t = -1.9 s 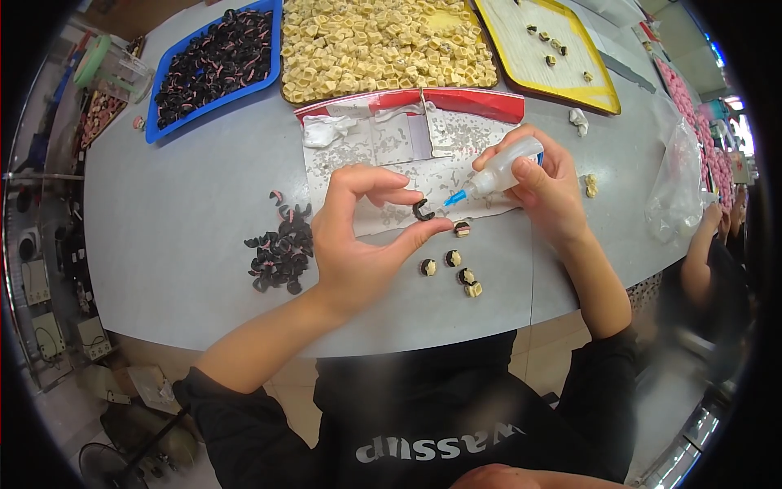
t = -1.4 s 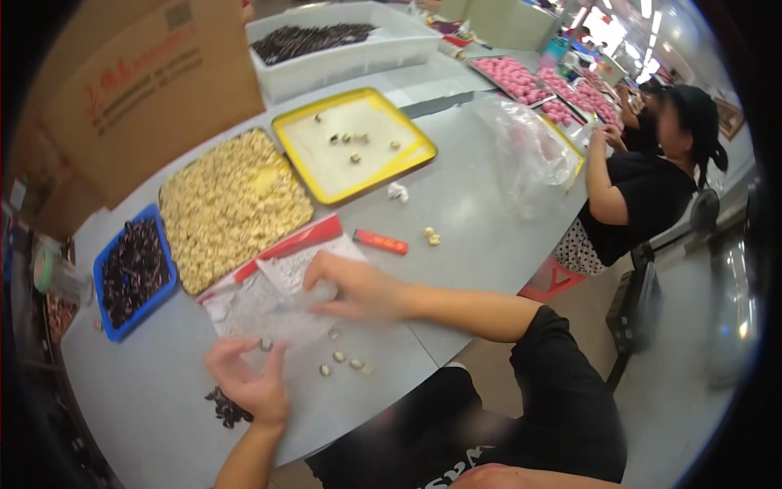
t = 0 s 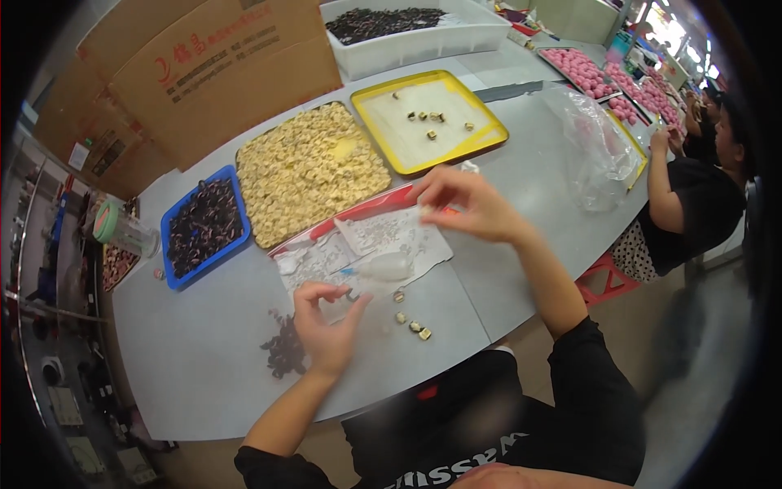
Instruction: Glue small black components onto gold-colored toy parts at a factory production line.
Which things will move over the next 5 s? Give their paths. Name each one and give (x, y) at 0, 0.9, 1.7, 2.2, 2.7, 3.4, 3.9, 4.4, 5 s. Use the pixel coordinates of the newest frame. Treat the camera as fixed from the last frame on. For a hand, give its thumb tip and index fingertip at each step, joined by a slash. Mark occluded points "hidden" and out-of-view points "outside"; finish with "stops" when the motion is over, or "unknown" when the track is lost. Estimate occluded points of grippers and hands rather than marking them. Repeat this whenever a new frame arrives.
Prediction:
curved black toy component: (351, 295) (373, 304) (389, 325) (403, 325) (415, 361) (415, 366) (401, 341) (387, 317) hidden
gold toy head: (426, 213) (382, 296) (391, 321) (399, 331) (416, 360) (416, 365) (415, 357) (386, 312) (385, 309)
left hand: (367, 299)/(333, 290) (388, 310)/(357, 297) (399, 326)/(374, 320) (407, 336)/(389, 332) (409, 379)/(406, 374) (407, 376)/(403, 381) (407, 363)/(400, 366) (402, 331)/(365, 296) (384, 319)/(364, 299)
right hand: (432, 219)/(430, 208) (392, 300)/(387, 288) (402, 324)/(392, 293) (410, 339)/(399, 293) (428, 367)/(409, 312) (431, 372)/(412, 315) (428, 364)/(412, 311) (406, 332)/(383, 296) (397, 318)/(379, 304)

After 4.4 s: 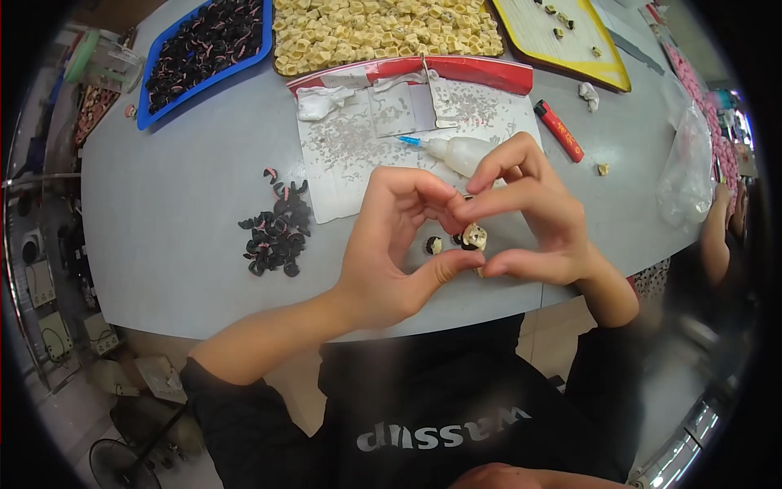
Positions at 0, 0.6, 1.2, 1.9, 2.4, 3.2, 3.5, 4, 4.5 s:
curved black toy component: (467, 241) hidden hidden hidden hidden (466, 244) (464, 256) stops
gold toy head: (475, 236) (456, 224) (463, 240) (455, 220) (458, 224) (472, 242) (472, 253) (467, 257) (472, 260)
left hand: (478, 268)/(447, 195) (446, 235)/(424, 193) (466, 251)/(426, 205) (450, 231)/(411, 189) (452, 240)/(409, 188) (452, 244)/(450, 236) (462, 267)/(444, 245) (456, 264)/(448, 261) (464, 266)/(467, 254)
right hand: (484, 273)/(473, 205) (469, 242)/(460, 215) (470, 241)/(459, 220) (462, 230)/(452, 208) (457, 234)/(449, 207) (481, 258)/(503, 206) (479, 270)/(501, 212) (476, 274)/(490, 219) (496, 191)/(505, 165)

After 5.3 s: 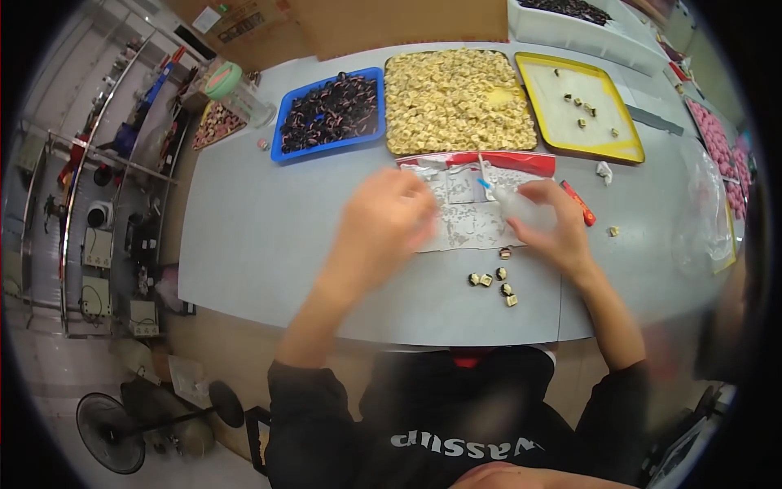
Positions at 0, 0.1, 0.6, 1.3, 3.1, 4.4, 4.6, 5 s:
clear glue bottle with blue nozzle: (518, 207) (530, 199) (537, 188) (551, 175) (528, 204) (531, 200) (535, 190) (504, 213)
curved black toy component: hidden hidden hidden hidden (480, 237) (480, 239) (461, 223) (454, 214)
left hand: (424, 217)/(423, 209) (369, 207)/(383, 194) (369, 220)/(376, 214) (477, 234)/(488, 223) (484, 254)/(459, 217) (484, 252)/(457, 217) (468, 236)/(429, 205) (460, 227)/(423, 201)
right hand: (519, 223)/(525, 192) (523, 214)/(536, 183) (527, 202)/(542, 174) (566, 163)/(543, 161) (548, 194)/(531, 196) (553, 190)/(536, 194) (550, 191)/(545, 185) (511, 233)/(515, 213)

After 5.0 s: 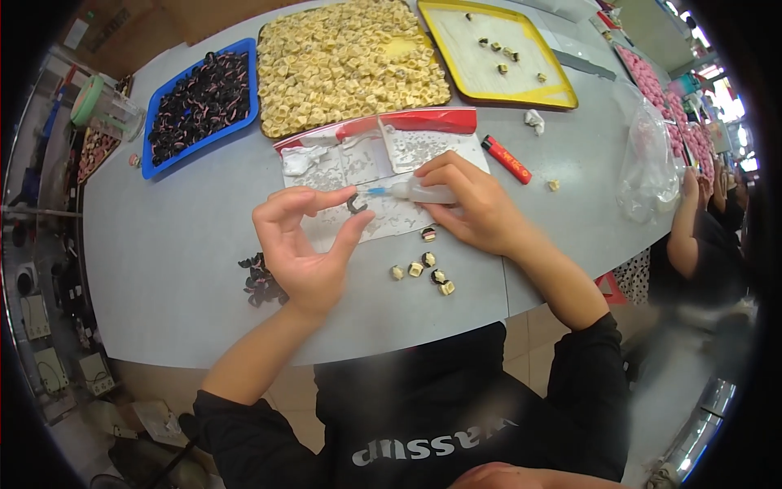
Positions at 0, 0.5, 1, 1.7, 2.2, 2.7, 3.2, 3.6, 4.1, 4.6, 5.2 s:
curved black toy component: (356, 204) (365, 205) (376, 207) (391, 244) (396, 253) (400, 262) (404, 269) (405, 271) (406, 274) (421, 281) (426, 315)
gold toy head: (553, 186) (549, 185) (545, 185) (417, 204) (410, 241) (409, 259) (411, 266) (413, 269) (413, 272) (424, 286) (427, 317)
left hand: (367, 217)/(311, 197) (374, 216)/(324, 197) (382, 220)/(335, 199) (401, 256)/(357, 237) (406, 264)/(360, 246) (410, 271)/(368, 250) (412, 275)/(372, 260) (413, 275)/(373, 260) (417, 280)/(377, 268) (422, 286)/(395, 281) (394, 315)/(401, 331)
right hand: (432, 207)/(434, 185) (480, 165)/(487, 143) (549, 181)/(551, 174) (432, 217)/(418, 196) (424, 250)/(414, 228) (419, 269)/(414, 246) (423, 273)/(431, 225) (423, 275)/(436, 221) (422, 278)/(438, 220) (436, 297)/(444, 226) (440, 328)/(442, 250)

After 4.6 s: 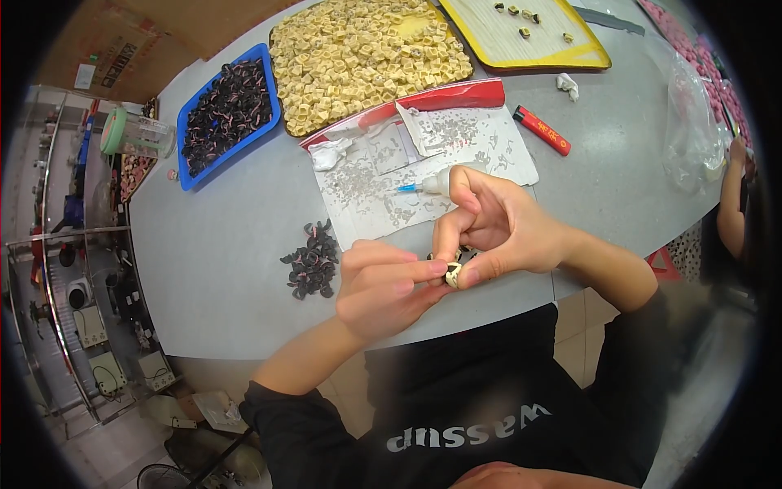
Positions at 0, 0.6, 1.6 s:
curved black toy component: (451, 270) (458, 304) (442, 255)
gold toy head: (455, 275) (460, 306) (443, 245)
left hand: (456, 274)/(416, 274) (432, 303)/(427, 324) (443, 268)/(404, 217)
right hand: (467, 286)/(474, 210) (472, 319)/(473, 236) (457, 273)/(430, 240)

